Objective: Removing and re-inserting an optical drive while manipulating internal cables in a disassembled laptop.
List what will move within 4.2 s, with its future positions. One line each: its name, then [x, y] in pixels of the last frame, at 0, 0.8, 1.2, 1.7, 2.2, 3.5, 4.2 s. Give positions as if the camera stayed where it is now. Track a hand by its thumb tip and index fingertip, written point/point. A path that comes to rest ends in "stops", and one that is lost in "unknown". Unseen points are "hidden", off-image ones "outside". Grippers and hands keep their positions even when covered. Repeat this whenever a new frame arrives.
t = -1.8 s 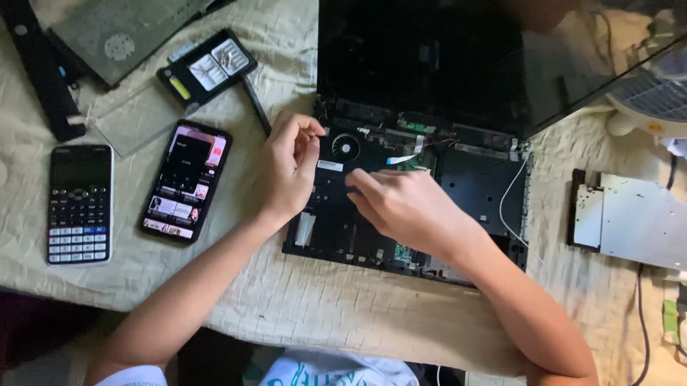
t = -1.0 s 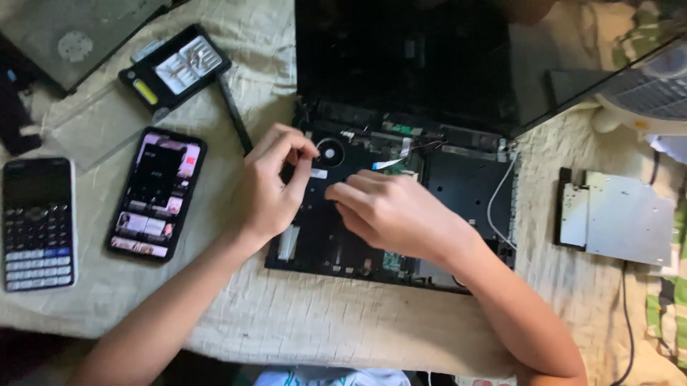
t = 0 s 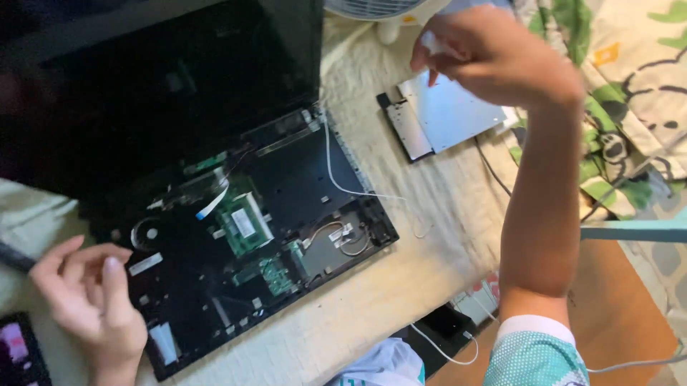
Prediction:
silver optical drive: [449, 113] [449, 103] [429, 106] [214, 198] [159, 214] [175, 195] [196, 207]
small white screwdriver: [432, 42] [501, 62] [536, 48] [267, 136] [216, 152] [273, 83] [314, 119]
left hand: [110, 261]/[79, 243] [119, 257]/[103, 244] [117, 254]/[106, 244] [118, 269]/[134, 245] [122, 256]/[125, 267] [73, 263]/[81, 259] [109, 260]/[94, 260]
right hand: [434, 55]/[420, 65] [471, 72]/[483, 77] [479, 56]/[486, 23] [227, 158]/[231, 130] [182, 173]/[179, 151] [238, 107]/[251, 110] [310, 152]/[288, 142]

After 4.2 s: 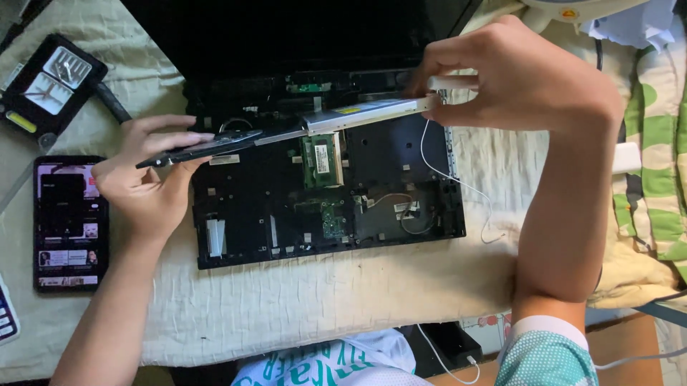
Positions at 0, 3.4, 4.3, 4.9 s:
silver optical drive: [301, 127] [316, 150] [315, 150] [307, 153]
small white screwdriver: [453, 81] hidden [348, 79] [332, 79]
left hand: [210, 143]/[199, 137] [206, 147]/[204, 123] [201, 167]/[240, 157] [221, 165]/[234, 150]
right hand: [431, 114]/[414, 96] [431, 376]/[379, 360] [323, 87]/[338, 83] [314, 81]/[329, 80]

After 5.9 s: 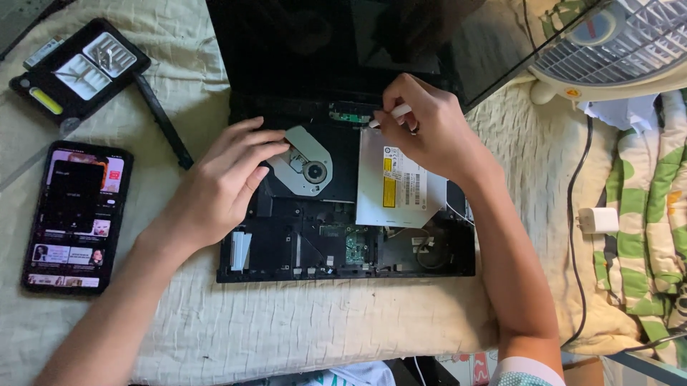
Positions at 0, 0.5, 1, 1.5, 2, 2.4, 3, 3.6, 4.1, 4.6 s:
small white screwdriver: [394, 114] [455, 93] [534, 67] [409, 110] [393, 116] hidden hidden hidden hidden hidden
right hand: [380, 116]/[390, 111] [380, 111]/[381, 97] [503, 44]/[507, 51] [398, 102]/[394, 92] [380, 113]/[377, 104] [375, 108]/[379, 101] [375, 109]/[377, 103] [378, 109]/[375, 104] [380, 106]/[376, 106] [376, 103]/[377, 97]

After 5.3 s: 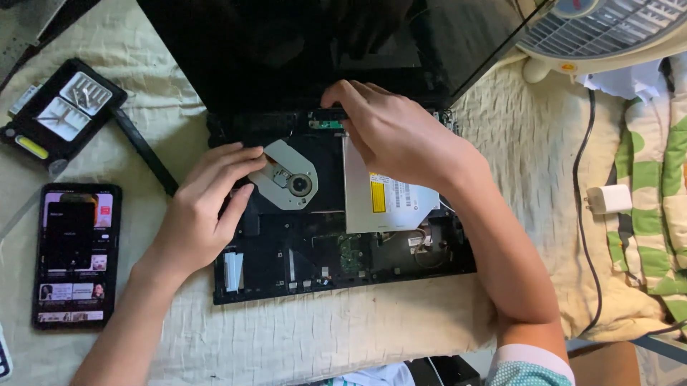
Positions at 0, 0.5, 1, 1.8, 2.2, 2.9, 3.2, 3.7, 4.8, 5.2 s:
right hand: [348, 122]/[331, 104] [344, 109]/[344, 106] [335, 111]/[355, 111] [338, 105]/[346, 102] [342, 113]/[337, 98] [344, 114]/[352, 106] [344, 116]/[351, 111] [339, 117]/[344, 102] [344, 114]/[354, 107] [348, 118]/[340, 105]

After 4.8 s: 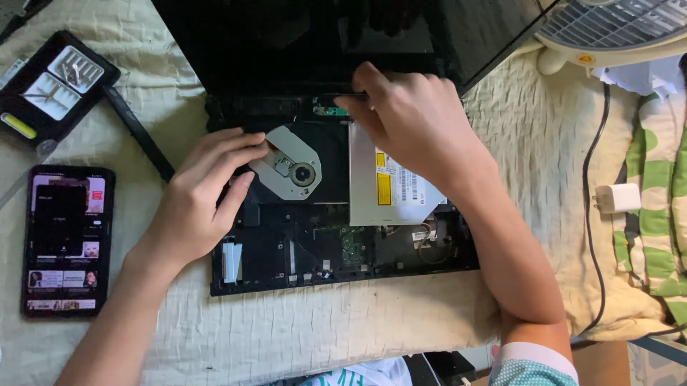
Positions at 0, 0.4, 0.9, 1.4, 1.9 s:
right hand: [352, 100]/[362, 93] [356, 105]/[347, 90] [386, 83]/[366, 83] [360, 122]/[362, 123] [363, 120]/[362, 113]

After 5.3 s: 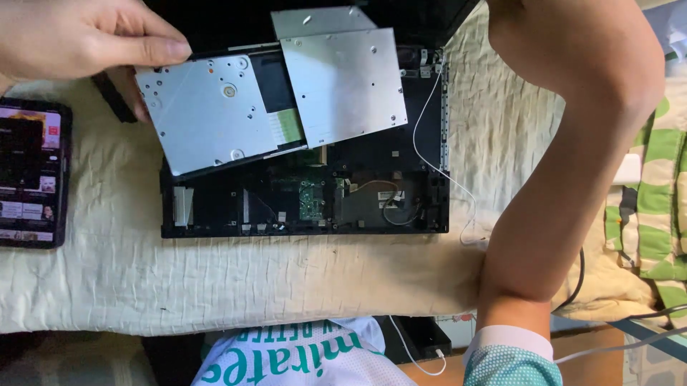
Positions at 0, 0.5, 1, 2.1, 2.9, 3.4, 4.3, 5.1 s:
silver optical drive: [281, 99] [279, 101] [277, 101] [305, 106] [300, 121] stops
left hand: [187, 52]/[203, 83] [192, 59]/[207, 96] [192, 72]/[193, 99] [184, 121]/[227, 97] [202, 129]/[226, 123] [209, 130]/[229, 118] [205, 134]/[223, 143] [203, 129]/[227, 130]

